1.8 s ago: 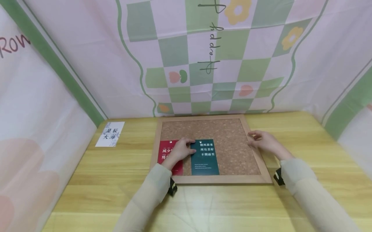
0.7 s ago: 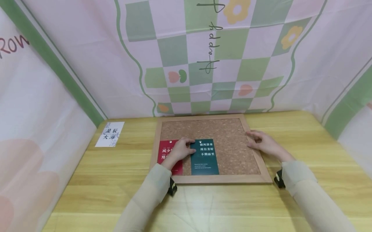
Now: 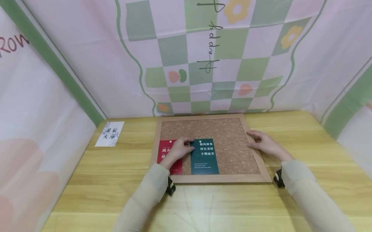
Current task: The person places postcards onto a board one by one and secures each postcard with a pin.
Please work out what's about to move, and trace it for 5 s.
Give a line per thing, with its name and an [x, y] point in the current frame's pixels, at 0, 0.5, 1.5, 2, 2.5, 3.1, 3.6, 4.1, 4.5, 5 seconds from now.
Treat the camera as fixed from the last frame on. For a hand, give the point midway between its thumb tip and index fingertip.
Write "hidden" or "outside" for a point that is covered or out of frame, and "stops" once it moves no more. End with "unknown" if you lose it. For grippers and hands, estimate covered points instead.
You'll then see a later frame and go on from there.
left hand: [202, 143] [187, 134] [117, 125] [112, 135] [113, 140] [107, 143] [109, 142] [110, 142] [113, 145] [115, 147]

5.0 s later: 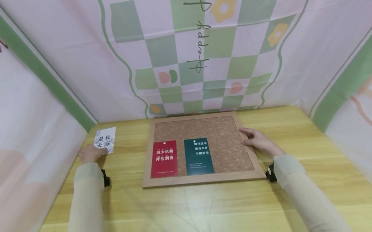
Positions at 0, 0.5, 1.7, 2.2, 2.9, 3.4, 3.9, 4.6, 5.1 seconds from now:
white postcard with black Chinese characters: [104, 140] [104, 141] [111, 138] [118, 131] [132, 123] [138, 123] [148, 125] [164, 127] [175, 128]
left hand: [108, 152] [109, 150] [107, 141] [114, 133] [129, 126] [134, 126] [144, 127] [160, 126] [172, 130]

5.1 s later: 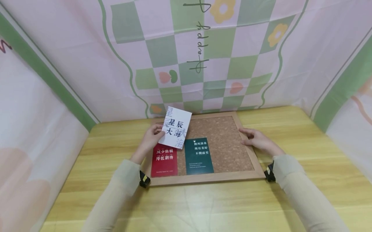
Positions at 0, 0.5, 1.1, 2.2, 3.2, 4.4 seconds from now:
white postcard with black Chinese characters: [176, 128] [184, 130] [195, 133] [216, 141] [223, 146] [225, 150]
left hand: [172, 130] [182, 133] [194, 137] [214, 144] [221, 146] [225, 151]

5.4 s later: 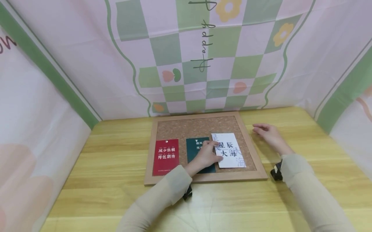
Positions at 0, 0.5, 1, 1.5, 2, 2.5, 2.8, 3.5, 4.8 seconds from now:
white postcard with black Chinese characters: [228, 150] [231, 151] [234, 152] [235, 152] stops
left hand: [229, 151] [232, 152] [234, 153] [235, 153] [236, 153] stops
right hand: [261, 126] [273, 127] [272, 136] stops

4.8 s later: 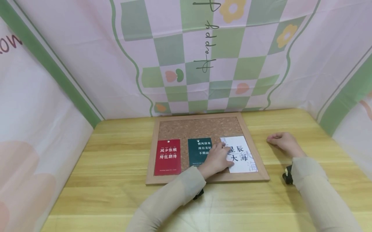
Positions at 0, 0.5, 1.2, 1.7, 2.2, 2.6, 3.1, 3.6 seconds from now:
small metal pushpin: [267, 140] [267, 139] [264, 132] [255, 128] [248, 129] [240, 131] [236, 132] [233, 134]
right hand: [275, 140] [275, 138] [272, 132] [264, 128] [255, 128] [248, 129] [244, 131] [242, 132]

